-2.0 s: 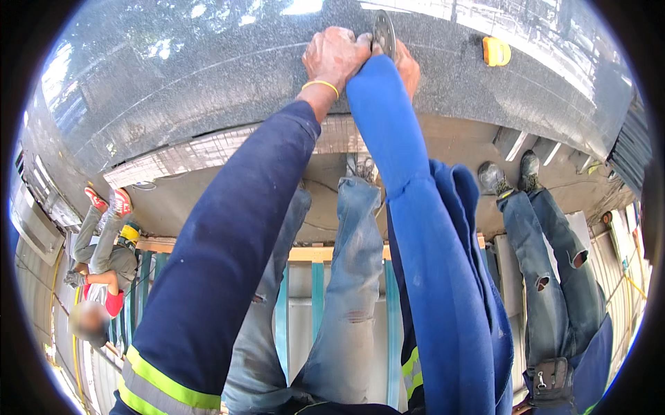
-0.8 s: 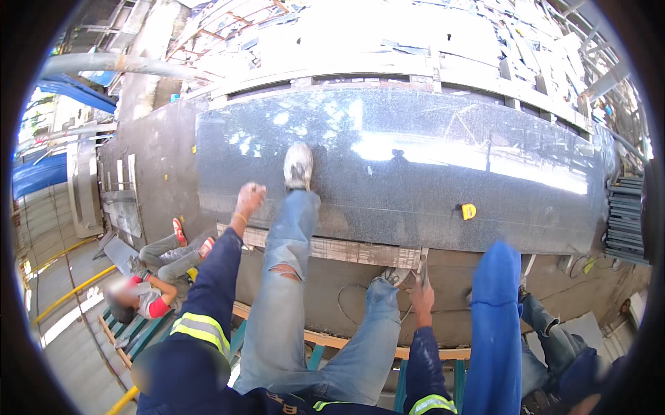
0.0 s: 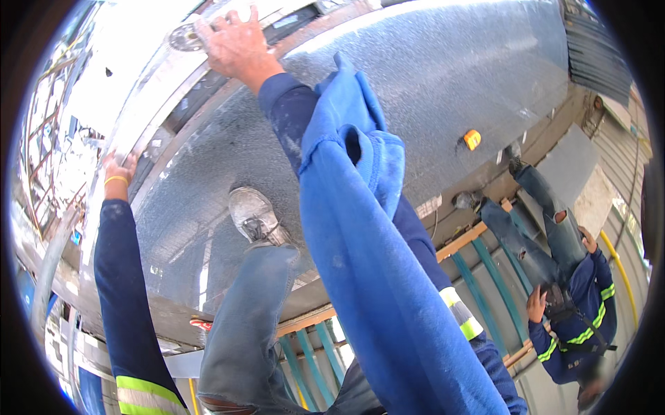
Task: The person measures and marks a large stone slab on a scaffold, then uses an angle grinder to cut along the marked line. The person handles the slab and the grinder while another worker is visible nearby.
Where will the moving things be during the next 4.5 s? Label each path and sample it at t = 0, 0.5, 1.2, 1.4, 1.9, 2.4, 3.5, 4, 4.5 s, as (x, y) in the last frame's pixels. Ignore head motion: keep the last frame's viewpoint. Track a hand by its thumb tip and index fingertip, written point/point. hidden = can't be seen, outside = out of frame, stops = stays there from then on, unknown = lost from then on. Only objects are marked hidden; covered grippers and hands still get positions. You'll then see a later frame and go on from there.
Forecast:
round cutting disc: (189, 37) (351, 184) hidden hidden hidden hidden (451, 245) (401, 195) (417, 113)
long aluminum straightedge: (156, 88) (246, 224) (384, 129) (386, 131) (385, 123) (428, 135) (442, 159) (389, 124) (373, 84)
left hand: (111, 145)/(123, 153) (173, 198)/(171, 197) (396, 114)/(378, 110) (398, 112)/(382, 111) (400, 113)/(374, 108) (494, 318)/(527, 262) unknown
right hand: (208, 46)/(198, 21) (350, 196)/(353, 186) (441, 158)/(439, 151) (445, 161)/(443, 153) (448, 163)/(445, 155) (463, 204)/(458, 194) (451, 255)/(444, 249) (401, 201)/(404, 190) (416, 119)/(409, 118)

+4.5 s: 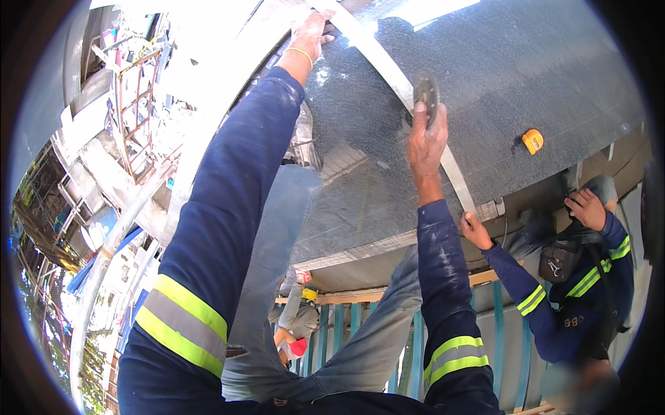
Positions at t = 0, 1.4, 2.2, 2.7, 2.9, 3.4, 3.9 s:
round cutting disc: (426, 99) (412, 57) (393, 48) (382, 44) (376, 36) (360, 16) (444, 130)
long aluminum straightedge: (389, 71) (381, 63) (404, 90) (408, 101) (408, 96) (395, 83) (415, 106)
left hand: (335, 10)/(332, 13) (350, 37)/(320, 20) (381, 67)/(349, 28) (378, 72)/(350, 33) (382, 70)/(354, 28) (376, 72)/(353, 31) (377, 69)/(345, 33)
right hand: (420, 105)/(421, 104) (410, 62)/(409, 65) (353, 28)/(362, 25) (387, 61)/(391, 54) (353, 21)/(364, 21) (359, 26)/(363, 22) (443, 134)/(442, 124)

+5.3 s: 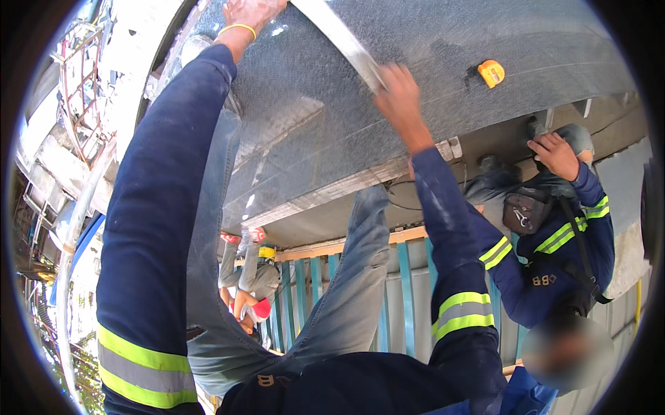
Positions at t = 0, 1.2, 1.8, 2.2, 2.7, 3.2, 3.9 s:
round cutting disc: (379, 78) (428, 157) (423, 146) (388, 89) (395, 96) (398, 97) (413, 126)
long aluminum straightedge: (341, 37) (392, 104) (388, 100) (381, 84) (390, 90) (392, 95) (394, 101)
left hand: outside (387, 93)/(353, 45) (387, 90)/(354, 44) (374, 82)/(349, 43) (384, 91)/(351, 43) unknown
right hand: (385, 85)/(382, 74) (424, 159)/(427, 158) (419, 149)/(421, 145) (395, 106)/(396, 103) (403, 111)/(404, 108) (404, 117)/(406, 113) (411, 132)/(415, 131)

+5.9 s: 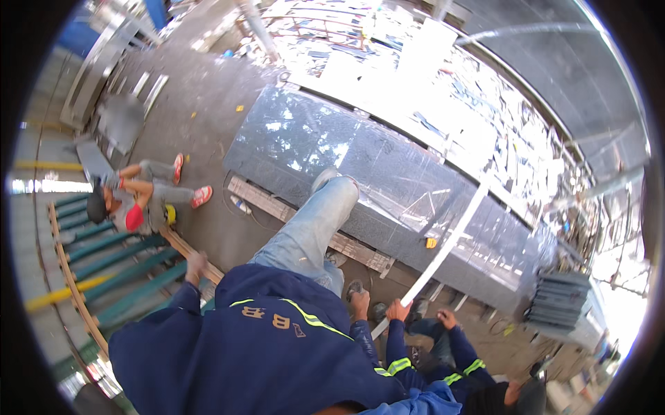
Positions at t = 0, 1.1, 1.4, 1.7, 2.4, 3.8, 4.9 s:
round cutting disc: (354, 292) (250, 193) (233, 172) (225, 148) (237, 106) (302, 83) (302, 83)
corded orange angle grinder: hidden hidden (266, 88) (266, 88) (266, 88) (274, 94) (177, 63)
left hand: (206, 256)/(204, 255) (164, 259)/(167, 259) (169, 239)/(173, 241) (158, 198)/(162, 203) (158, 108)/(158, 112) (195, 59)/(195, 58) (186, 64)/(193, 75)
right hand: (375, 295)/(377, 298) (251, 189)/(254, 194) (234, 168)/(241, 172) (228, 145)/(230, 145) (239, 112)/(239, 112) (271, 101)/(281, 104) (176, 67)/(187, 72)

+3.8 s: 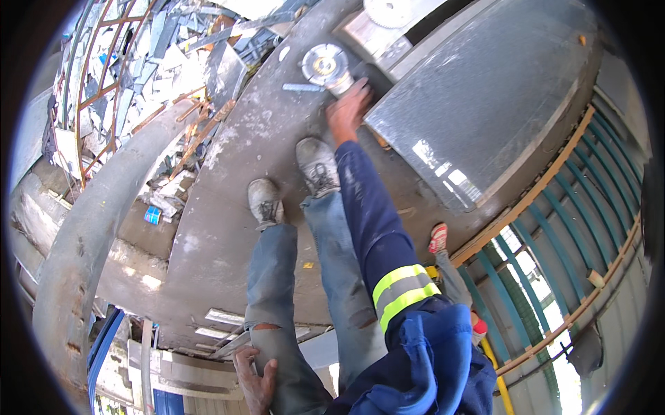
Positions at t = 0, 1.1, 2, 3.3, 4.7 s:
corded orange angle grinder: (345, 91) outside (593, 384) (630, 293) hidden
left hand: (276, 359)/(258, 353) (429, 414)/(447, 376) unknown
right hand: (336, 102)/(367, 81) outside/(440, 393) (565, 331)/(571, 330) (641, 258)/(641, 246) (632, 172)/(630, 171)

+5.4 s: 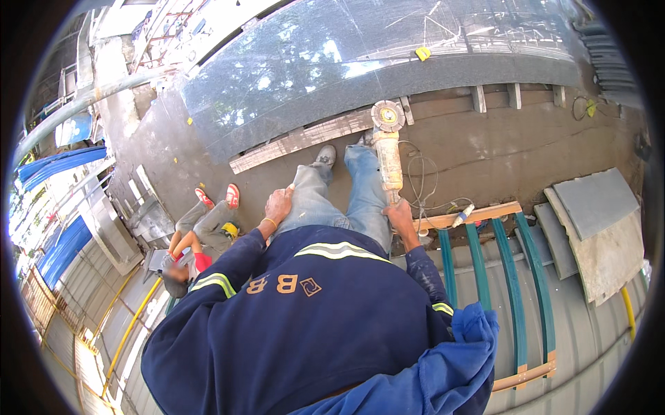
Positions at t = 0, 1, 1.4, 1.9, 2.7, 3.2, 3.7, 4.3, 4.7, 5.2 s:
corded orange angle grinder: (389, 156) (359, 80) (330, 33) (332, 13) (333, 15) (333, 15) (333, 16) (334, 14) stops
left hand: (292, 188)/(287, 195) (322, 66)/(332, 70) (327, 14)/(328, 16) (332, 1)/(333, 2) (333, 2)/(333, 4) (333, 2)/(333, 3) (334, 2)/(334, 4) outside/(335, 2) stops
right hand: (384, 210)/(389, 207) (371, 130)/(375, 126) (332, 60)/(348, 46) (335, 40)/(346, 35) stops

